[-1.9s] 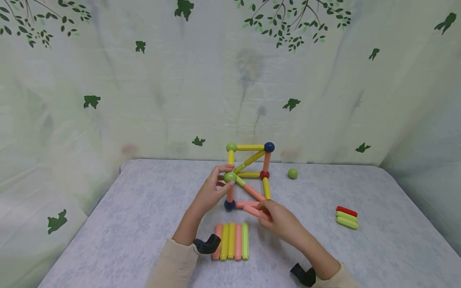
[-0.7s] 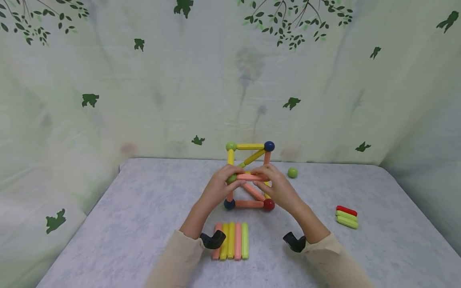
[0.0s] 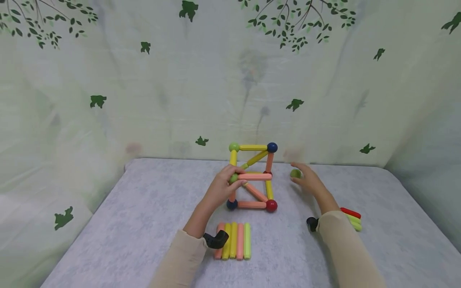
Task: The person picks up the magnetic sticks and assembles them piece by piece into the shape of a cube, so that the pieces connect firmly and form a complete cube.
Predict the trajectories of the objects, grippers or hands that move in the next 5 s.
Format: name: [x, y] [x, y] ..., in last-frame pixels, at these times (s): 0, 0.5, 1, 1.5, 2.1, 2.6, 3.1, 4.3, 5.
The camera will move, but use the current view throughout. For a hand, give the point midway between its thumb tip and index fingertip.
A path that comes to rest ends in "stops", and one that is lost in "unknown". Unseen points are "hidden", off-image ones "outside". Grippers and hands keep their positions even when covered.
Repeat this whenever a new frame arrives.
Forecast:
green magnetic ball: [295, 174] [296, 170] [281, 176] [278, 177] stops
long lime-green magnetic stick: [248, 241] [248, 241] [248, 241] [248, 241] [248, 241] [252, 240] [272, 209] [274, 194] [274, 192]
left hand: [239, 178] [240, 178] [240, 178] [240, 178] [240, 178] [240, 178] [240, 178] [239, 178] [215, 204]
right hand: [285, 171] [288, 169] [275, 174] [277, 181] [245, 223] [239, 238] [260, 204] [270, 182] [312, 200]

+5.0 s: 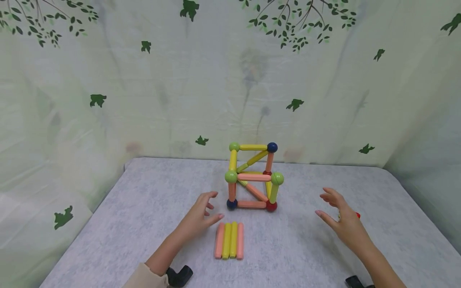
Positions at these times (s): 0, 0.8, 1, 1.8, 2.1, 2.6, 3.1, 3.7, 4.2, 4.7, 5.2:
long pink magnetic stick: [220, 241] [216, 242] [215, 241] [226, 204] [236, 197] [244, 192] [250, 195] [248, 202] [249, 198] [249, 197] [250, 193]
short lime-green magnetic stick: [350, 224] [349, 224] [350, 226] [299, 207] [276, 203] [264, 201] stops
left hand: [215, 203] [216, 233] [216, 232] [218, 199] [224, 194] [233, 191] [240, 192] [248, 201] [248, 198] [242, 196] [234, 181]
right hand: [312, 200] [337, 225] [339, 227] [288, 207] [267, 203] [251, 203] [252, 202] [251, 203] [250, 202] [249, 200] [247, 197]

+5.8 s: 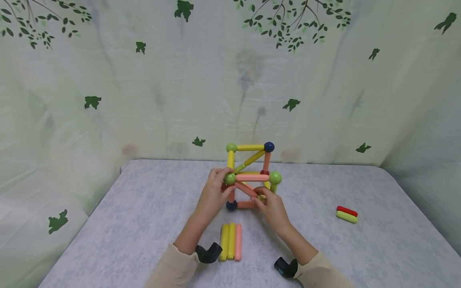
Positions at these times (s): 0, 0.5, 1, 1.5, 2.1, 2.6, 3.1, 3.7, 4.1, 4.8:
magnetic stick-and-ball cube frame: [251, 177] [252, 176] [252, 177] [257, 178] [261, 180] [261, 180] [259, 178] [255, 179] stops
long pink magnetic stick: [253, 178] [253, 178] [253, 178] [249, 176] [245, 174] [243, 173] [239, 167] [233, 162] stops
green magnetic ball: [275, 178] [275, 178] [276, 179] [270, 185] [259, 189] [259, 189] [250, 184] [232, 180] stops
long lime-green magnetic stick: [274, 189] [274, 189] [274, 189] [267, 201] [257, 206] [258, 206] [246, 202] [232, 196] stops
long pink magnetic stick: [246, 190] [247, 189] [248, 190] [245, 185] [242, 185] [237, 177] hidden hidden hidden hidden
short lime-green magnetic stick: [262, 198] [263, 196] [263, 198] [258, 201] [250, 202] [249, 200] [242, 194] hidden hidden hidden
left hand: [229, 180] [230, 179] [230, 179] [228, 170] [224, 164] [256, 188] [247, 185] [229, 180] stops
right hand: [245, 195] [248, 191] [265, 179] [258, 185] [250, 189] [283, 164] [280, 171] [271, 183] [268, 191] [234, 246]

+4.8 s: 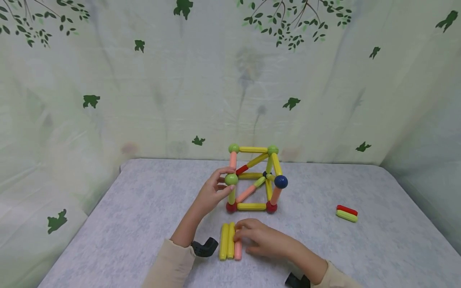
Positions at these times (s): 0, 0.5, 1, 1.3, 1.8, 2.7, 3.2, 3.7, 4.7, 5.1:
long pink magnetic stick: [238, 243] [245, 231] [260, 181] [258, 182] [253, 180] stops
long yellow magnetic stick: [224, 242] [224, 242] [224, 242] [224, 242] [224, 242] [224, 242] [220, 246] [219, 236] [240, 199] [244, 199]
short lime-green magnetic stick: [347, 216] [347, 216] [347, 216] [347, 216] [347, 216] [347, 216] [345, 216] [340, 215] [263, 204] [261, 203]
left hand: [228, 178] [228, 179] [228, 179] [228, 179] [227, 179] [217, 217] [222, 236] [218, 221] [230, 198] [234, 198]
right hand: [234, 245] [239, 232] [252, 186] [251, 187] [246, 184] [315, 203] [330, 215] [328, 212] [254, 206] [251, 205]

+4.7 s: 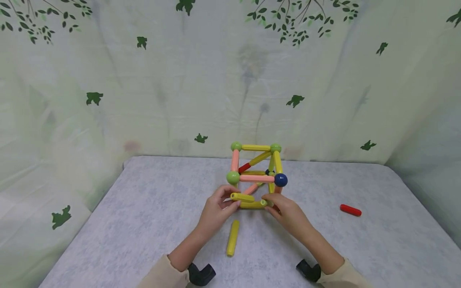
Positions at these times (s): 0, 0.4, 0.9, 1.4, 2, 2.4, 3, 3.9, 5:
long yellow magnetic stick: [243, 198] [246, 198] [245, 197] [247, 206] [250, 202] [251, 194] [250, 190] stops
left hand: [233, 197] [236, 196] [241, 194] [246, 205] [244, 200] [234, 184] [232, 179] [233, 179] [234, 227]
right hand: [256, 204] [254, 203] [253, 203] [253, 205] [250, 204] [249, 199] [248, 195] [251, 193] [325, 202]

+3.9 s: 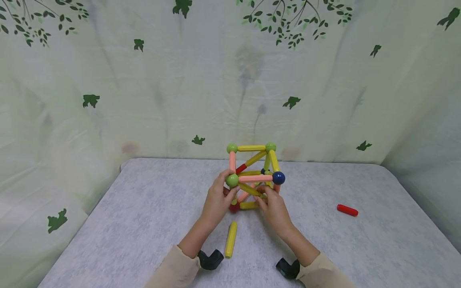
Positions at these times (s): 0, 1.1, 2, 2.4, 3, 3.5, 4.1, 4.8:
long yellow magnetic stick: [230, 240] [231, 240] [233, 205] [232, 166] [248, 151] [248, 150] [246, 148] [246, 155]
short red magnetic stick: [347, 210] [343, 209] [309, 177] [278, 161] [265, 165] [266, 166] [264, 161] [263, 163]
left hand: [231, 180] [232, 229] [230, 196] [226, 161] [240, 146] [238, 144] [231, 139] [230, 150]
right hand: [248, 194] [322, 202] [300, 178] [269, 161] [254, 167] [255, 167] [248, 158] [245, 161]

